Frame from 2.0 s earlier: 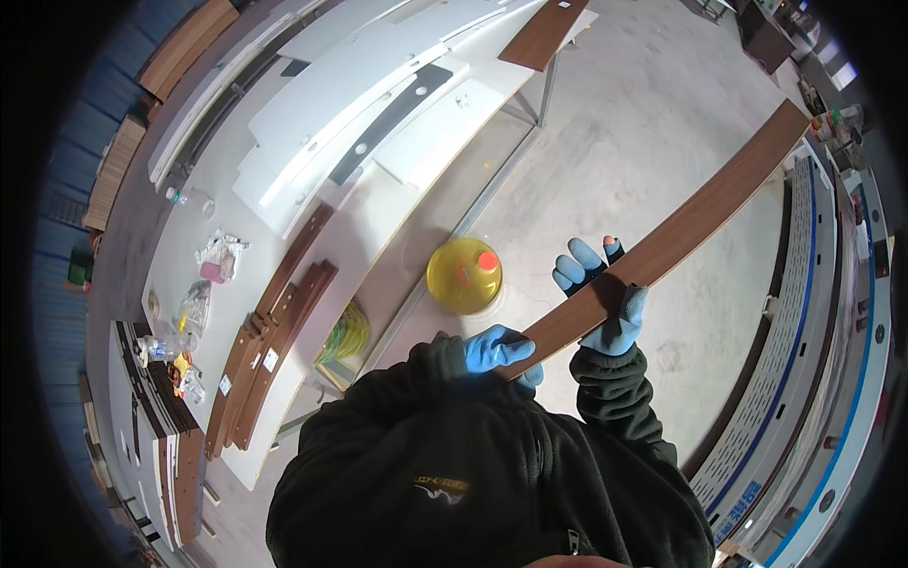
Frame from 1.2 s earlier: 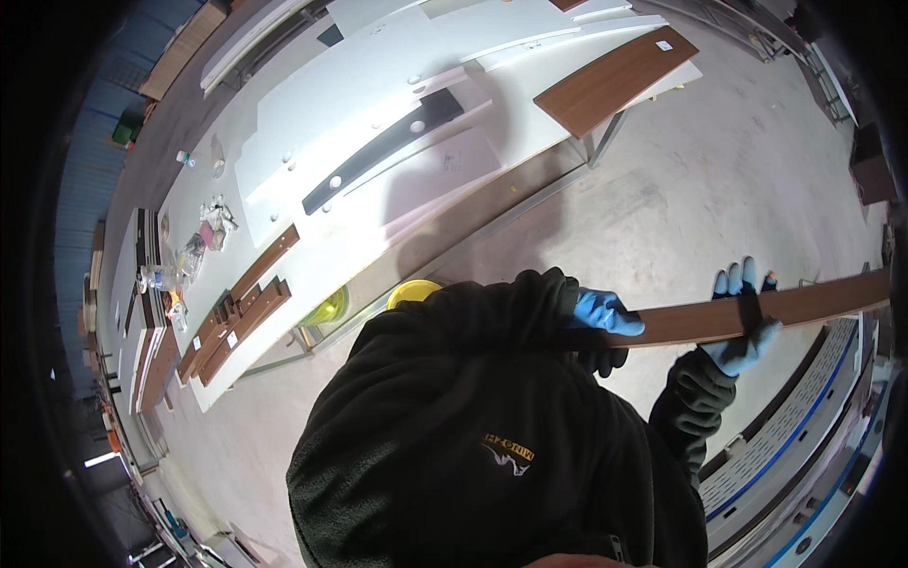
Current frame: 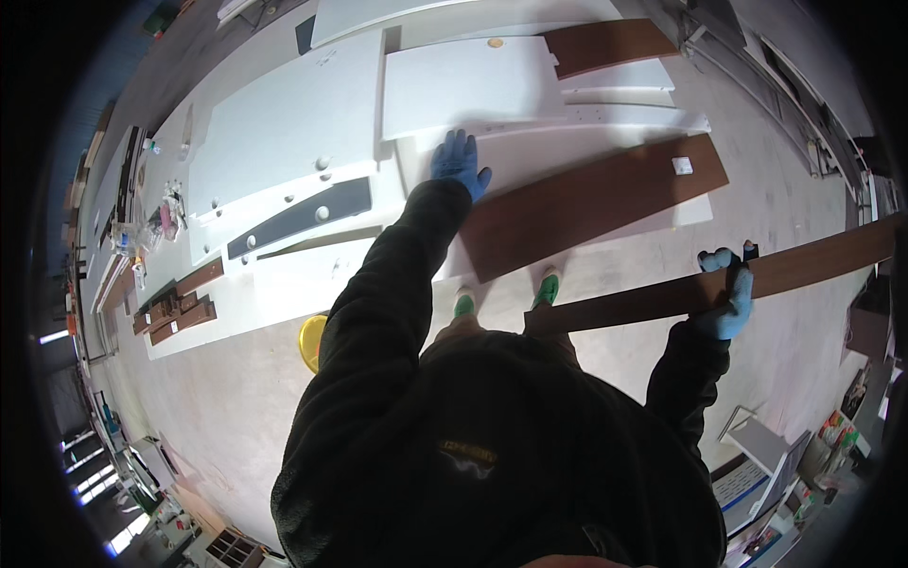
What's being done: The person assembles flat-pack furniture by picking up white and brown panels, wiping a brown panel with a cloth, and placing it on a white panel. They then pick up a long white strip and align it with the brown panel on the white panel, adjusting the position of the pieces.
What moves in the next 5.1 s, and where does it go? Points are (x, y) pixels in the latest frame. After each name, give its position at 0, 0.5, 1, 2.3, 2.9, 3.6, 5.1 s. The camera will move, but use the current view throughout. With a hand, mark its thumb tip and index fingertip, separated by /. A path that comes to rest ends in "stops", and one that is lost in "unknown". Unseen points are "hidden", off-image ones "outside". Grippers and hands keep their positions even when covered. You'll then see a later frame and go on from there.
long brown wood-grain strip: (731, 284) (744, 212) (731, 180) (753, 212) (531, 311) (311, 375) (180, 456)
long white strip with drilled holes: (575, 119) (575, 116) (574, 121) (646, 153) (452, 337) (283, 409) (210, 507)
left hand: (487, 173)/(470, 137) (505, 156)/(474, 133) (515, 164)/(499, 138) (560, 243)/(548, 192) (459, 506)/(475, 467) (418, 492)/(411, 465) (255, 526)/(251, 510)
right hand: (745, 273)/(742, 243) (744, 199)/(737, 188) (726, 172)/(714, 162) (739, 209)/(733, 195) (513, 349)/(497, 313) (337, 453)/(320, 409) (156, 456)/(165, 447)

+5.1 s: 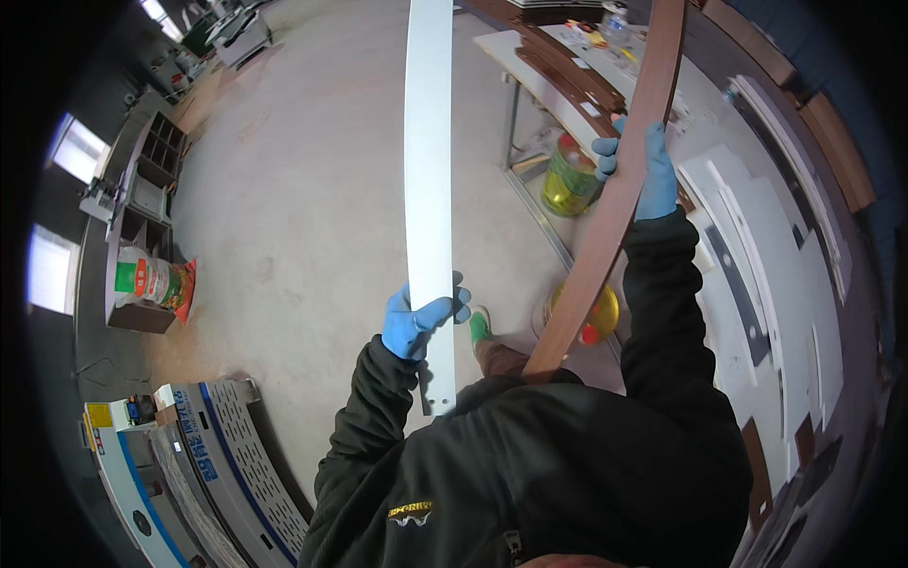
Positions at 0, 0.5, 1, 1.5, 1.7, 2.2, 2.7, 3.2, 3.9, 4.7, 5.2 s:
long brown wood-grain strip: (627, 170) (461, 51) (401, 13) outside outside outside outside outside outside outside outside
long white strip with drilled holes: (428, 170) (329, 94) (308, 40) outside outside outside outside outside outside outside outside
left hand: (448, 303)/(454, 277) (350, 140)/(357, 139) (323, 61)/(327, 63) (355, 14)/(356, 17) outside/(360, 3) outside outside outside outside outside outside
right hand: (659, 129)/(617, 127) (473, 27)/(442, 44) (401, 6)/(390, 17) outside outside outside outside outside outside outside outside

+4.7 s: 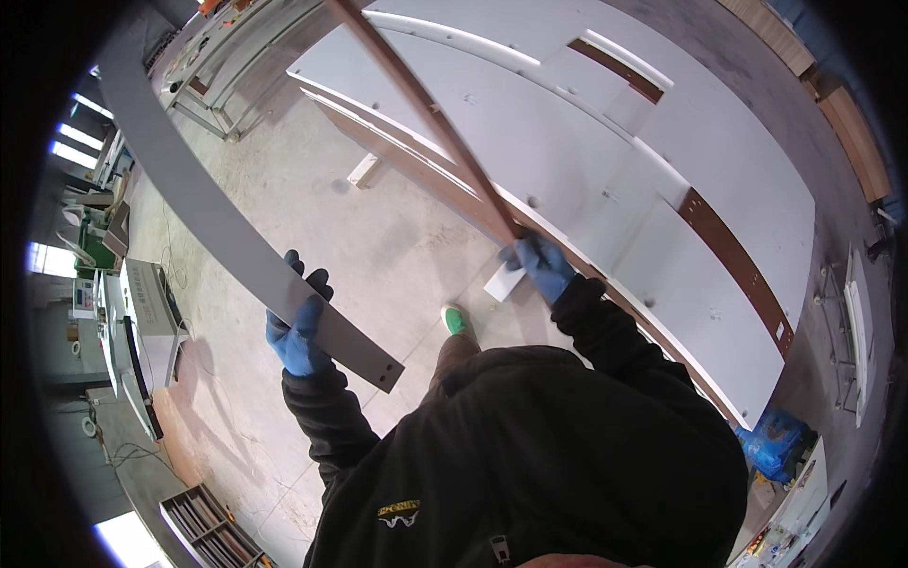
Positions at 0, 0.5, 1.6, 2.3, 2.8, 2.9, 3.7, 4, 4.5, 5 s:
long brown wood-grain strip: (430, 109) (421, 72) (408, 28) (400, 26) (400, 27) (400, 27) outside outside outside (396, 10)
long white strip with drilled holes: (210, 220) (253, 105) (322, 25) (345, 9) (382, 8) (385, 8) (412, 25) (419, 26) (419, 27) (427, 40)
left hand: (312, 301)/(292, 268) (280, 180)/(280, 175) (310, 66)/(310, 68) (318, 51)/(317, 44) (336, 56)/(334, 45) (338, 55)/(336, 46) (377, 26)/(391, 14) (390, 23)/(404, 12) (391, 42)/(387, 28) (391, 39)/(387, 25)
right hand: (522, 244)/(508, 247) (490, 148)/(502, 129) (434, 49)/(440, 39) (435, 46)/(435, 42) (436, 48)/(434, 42) (435, 48)/(434, 42) (444, 40)/(454, 24) (444, 42)/(453, 28) (436, 38)/(442, 30) (491, 50)/(509, 48)

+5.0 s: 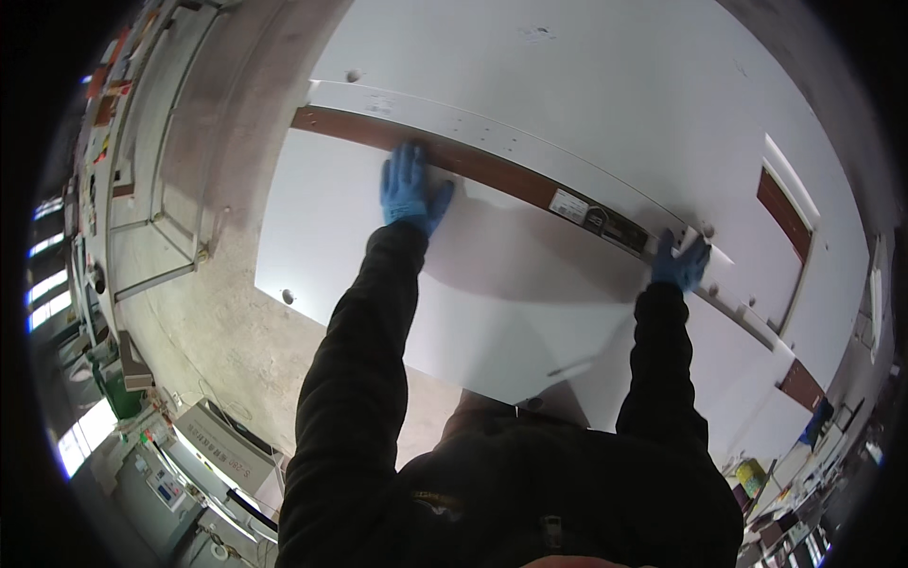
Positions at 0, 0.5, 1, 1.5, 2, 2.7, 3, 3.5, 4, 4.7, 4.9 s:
long brown wood-grain strip: (480, 166) (473, 164) (468, 162) (461, 161) (421, 146) (425, 142) (429, 143) (435, 143) (482, 162) stops
long white strip with drilled holes: (504, 139) (493, 133) (491, 131) (487, 129) (459, 120) (467, 124) (468, 123) (469, 125) (513, 144) stops
left hand: (447, 182)/(420, 144) (449, 184)/(419, 145) (450, 184)/(418, 146) (450, 184)/(418, 145) (454, 185)/(423, 149) (454, 186)/(425, 150) (453, 185)/(425, 151) (456, 185)/(426, 150) (457, 187)/(428, 148) (517, 190)/(515, 143) (544, 210)/(549, 165)
right hand: (670, 229)/(698, 228) (653, 228)/(676, 222) (651, 224)/(676, 216) (633, 203)/(656, 183) (494, 180)/(498, 143) (501, 173)/(506, 151) (502, 173)/(507, 153) (503, 173)/(509, 156) (498, 177)/(506, 159) (542, 320)/(555, 298) (567, 370)/(580, 350)

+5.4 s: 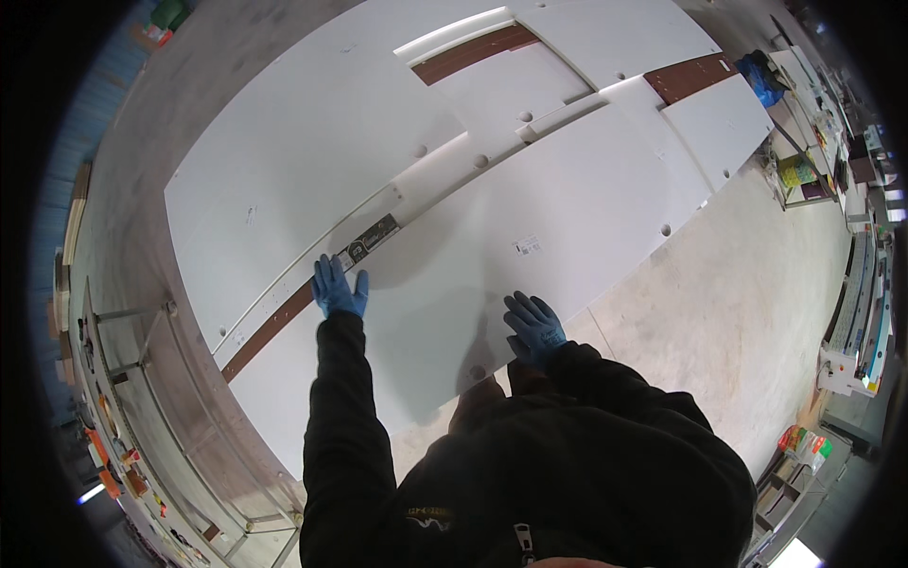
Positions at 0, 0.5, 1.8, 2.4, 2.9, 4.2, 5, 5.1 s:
left hand: (364, 275)/(336, 256) (554, 373)/(551, 335) (717, 260)/(710, 231) (728, 252)/(719, 229) (765, 226)/(762, 203) (807, 181)/(802, 170) (822, 196)/(817, 187) (825, 192)/(821, 184)
right hand: (513, 339)/(508, 318) (580, 372)/(583, 352) (725, 335)/(724, 341) (750, 272)/(749, 273) (771, 259)/(764, 261) (834, 227)/(832, 229) (841, 194)/(840, 196) (845, 198)/(844, 197)

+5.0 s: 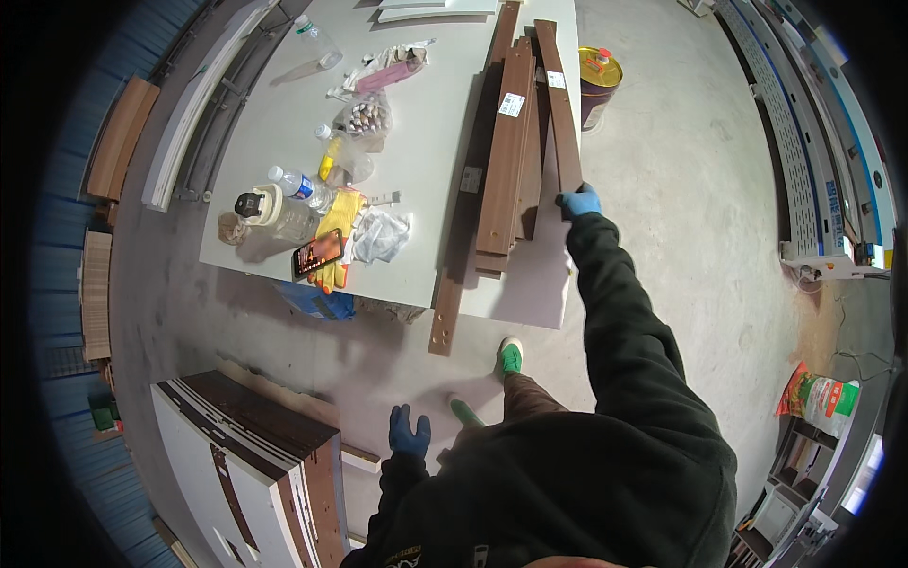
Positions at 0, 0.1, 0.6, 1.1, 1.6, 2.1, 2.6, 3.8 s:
shorter brown strip with white label: (560, 106) (568, 97) (504, 136) (409, 346) (290, 550) (253, 541) outside outside
left hand: (424, 419)/(406, 406) (422, 406)/(404, 392) (495, 269)/(484, 233) (437, 419)/(449, 388) (385, 526)/(389, 505) (352, 540)/(347, 522) outside outside
right hand: (557, 193)/(567, 185) (575, 190)/(574, 186) (493, 369)/(490, 327) (453, 277)/(390, 256) (226, 357)/(172, 359) (161, 438)/(153, 442) outside outside

